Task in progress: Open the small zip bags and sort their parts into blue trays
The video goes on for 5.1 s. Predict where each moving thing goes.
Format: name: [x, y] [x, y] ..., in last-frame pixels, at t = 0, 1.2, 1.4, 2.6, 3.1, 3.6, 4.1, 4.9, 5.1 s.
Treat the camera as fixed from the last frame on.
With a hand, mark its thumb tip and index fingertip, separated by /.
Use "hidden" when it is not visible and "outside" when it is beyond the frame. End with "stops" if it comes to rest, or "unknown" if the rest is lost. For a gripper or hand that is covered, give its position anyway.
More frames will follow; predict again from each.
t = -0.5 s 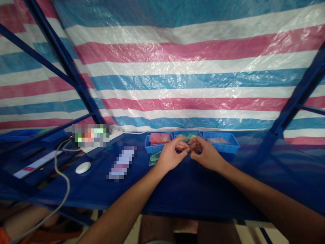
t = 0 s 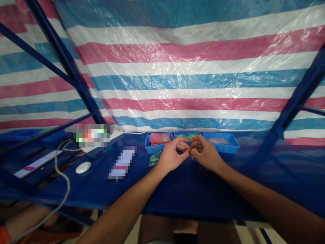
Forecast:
left hand: [191, 152]/[190, 142] [186, 148]/[188, 141] [186, 148]/[188, 142] [186, 153]/[189, 146] [186, 149]/[186, 144] [186, 148]/[187, 144] [183, 149]/[186, 137] [181, 148]/[183, 147] [182, 148]/[184, 147]
right hand: [193, 151]/[191, 143] [191, 161]/[188, 158] [191, 152]/[188, 150] [190, 154]/[186, 147] [189, 150]/[188, 146] [190, 146]/[191, 142] [189, 149]/[190, 144] [207, 169]/[203, 158] [209, 171]/[204, 167]

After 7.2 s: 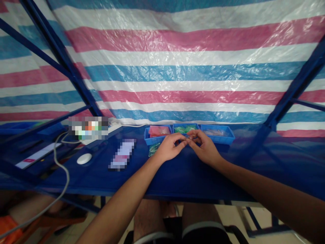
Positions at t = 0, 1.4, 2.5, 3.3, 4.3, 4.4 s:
small clear zip bag: [187, 139] [180, 148] [181, 145] [185, 142] [188, 143] [188, 143]
left hand: [188, 142]/[189, 143] [179, 150]/[178, 150] [178, 151]/[185, 140] [183, 140]/[185, 135] [188, 146]/[186, 139] [188, 147]/[186, 140]
right hand: [188, 141]/[188, 135] [185, 148]/[183, 149] [185, 148]/[183, 148] [186, 144]/[186, 139] [191, 145]/[189, 140] [191, 145]/[189, 140]

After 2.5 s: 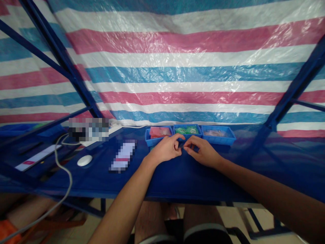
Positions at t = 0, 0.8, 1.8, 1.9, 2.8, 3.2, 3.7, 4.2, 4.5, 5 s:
zip bag of green parts: [154, 151] [154, 151] [154, 151] [154, 151] [154, 151] [154, 151] [154, 151] [166, 154] [172, 156] [193, 134]
small clear zip bag of dark parts: hidden hidden hidden hidden hidden hidden hidden [166, 150] [179, 155] [184, 156]
small clear zip bag: [182, 146] [186, 143] [189, 144] [189, 144] [187, 135] [185, 137] [191, 130] [211, 129] hidden hidden
left hand: [179, 152]/[186, 141] [184, 141]/[186, 136] [189, 148]/[187, 140] [189, 148]/[188, 141] [183, 138]/[186, 138] [182, 137]/[185, 135] [184, 138]/[180, 126] [164, 153]/[166, 149] [169, 161]/[176, 156] [194, 136]/[195, 134]
right hand: [187, 149]/[185, 149] [187, 145]/[187, 140] [192, 146]/[190, 141] [192, 146]/[190, 141] [193, 137]/[191, 137] [191, 141]/[188, 141] [196, 134]/[194, 133] [209, 130]/[207, 130] [196, 141]/[194, 143] [192, 140]/[190, 136]

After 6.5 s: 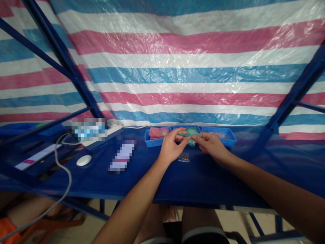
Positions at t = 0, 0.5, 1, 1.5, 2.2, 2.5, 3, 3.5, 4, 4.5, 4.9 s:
zip bag of green parts: [190, 140] [189, 139] [192, 131] stops
small clear zip bag of dark parts: [184, 158] [184, 158] [186, 155] [186, 151] [186, 141] [187, 141] [188, 145] stops
left hand: [191, 139]/[187, 130] [190, 139]/[190, 135] [196, 161]/[192, 152] [191, 155]/[193, 149] [189, 146]/[190, 135] [188, 144]/[187, 135] [188, 147]/[189, 136] [188, 147]/[190, 136] [189, 150]/[192, 138] [190, 149]/[192, 138] [187, 145]/[190, 136]
right hand: [194, 137]/[198, 142] [195, 135]/[193, 136] [198, 131]/[196, 128] [195, 138]/[192, 129] [190, 143]/[190, 139] [191, 144]/[190, 138] [192, 146]/[189, 139] [192, 145]/[191, 140] [192, 146]/[190, 142] [195, 148]/[189, 142] [190, 146]/[189, 141]

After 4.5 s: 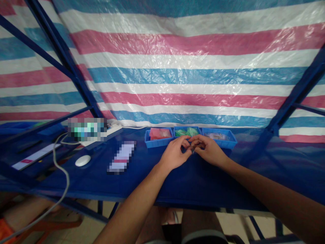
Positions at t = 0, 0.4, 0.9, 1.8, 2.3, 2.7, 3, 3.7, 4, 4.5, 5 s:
blue plastic tray: [220, 138] [220, 138] [220, 138] [220, 138] [220, 138] [222, 137] [230, 139] [197, 141] [192, 141] [225, 129] [220, 131]
small clear zip bag of dark parts: [190, 146] [189, 145] [189, 145] [191, 146] [210, 132] hidden hidden hidden hidden hidden hidden
bunch of clear bags of brownish parts: [218, 136] [218, 136] [218, 136] [218, 136] [217, 136] [217, 136] [225, 138] [185, 153] [188, 156] [195, 153] [195, 153]
left hand: [191, 150]/[193, 139] [188, 146]/[191, 138] [189, 148]/[191, 141] [189, 147]/[192, 139] [189, 146]/[190, 135] [188, 148]/[192, 146] [187, 146]/[191, 144] [184, 154]/[190, 143] [181, 150]/[188, 145] [188, 148]/[194, 145] [196, 154]/[196, 146]
right hand: [196, 149]/[190, 143] [191, 147]/[189, 142] [191, 149]/[189, 146] [192, 147]/[191, 145] [210, 129]/[206, 128] [228, 145]/[222, 126] [239, 147]/[232, 127] [185, 146]/[187, 115] [182, 146]/[182, 120] [218, 119]/[212, 109] unknown

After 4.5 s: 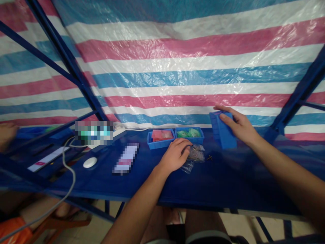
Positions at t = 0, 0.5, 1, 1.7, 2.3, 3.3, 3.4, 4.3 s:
small empty clear zip bag: [187, 167] [187, 167] [187, 167] [187, 167] [187, 167] [187, 167] [187, 167] [186, 152]
small dark metal part: [209, 157] [209, 157] [209, 157] [209, 157] hidden [210, 155] [210, 155] [196, 146]
left hand: [190, 149]/[195, 145] [197, 155]/[197, 147] [198, 157]/[198, 146] [198, 156]/[198, 149] [196, 154]/[197, 149] [185, 144]/[188, 145] [184, 147]/[186, 148] [185, 156]/[183, 153]

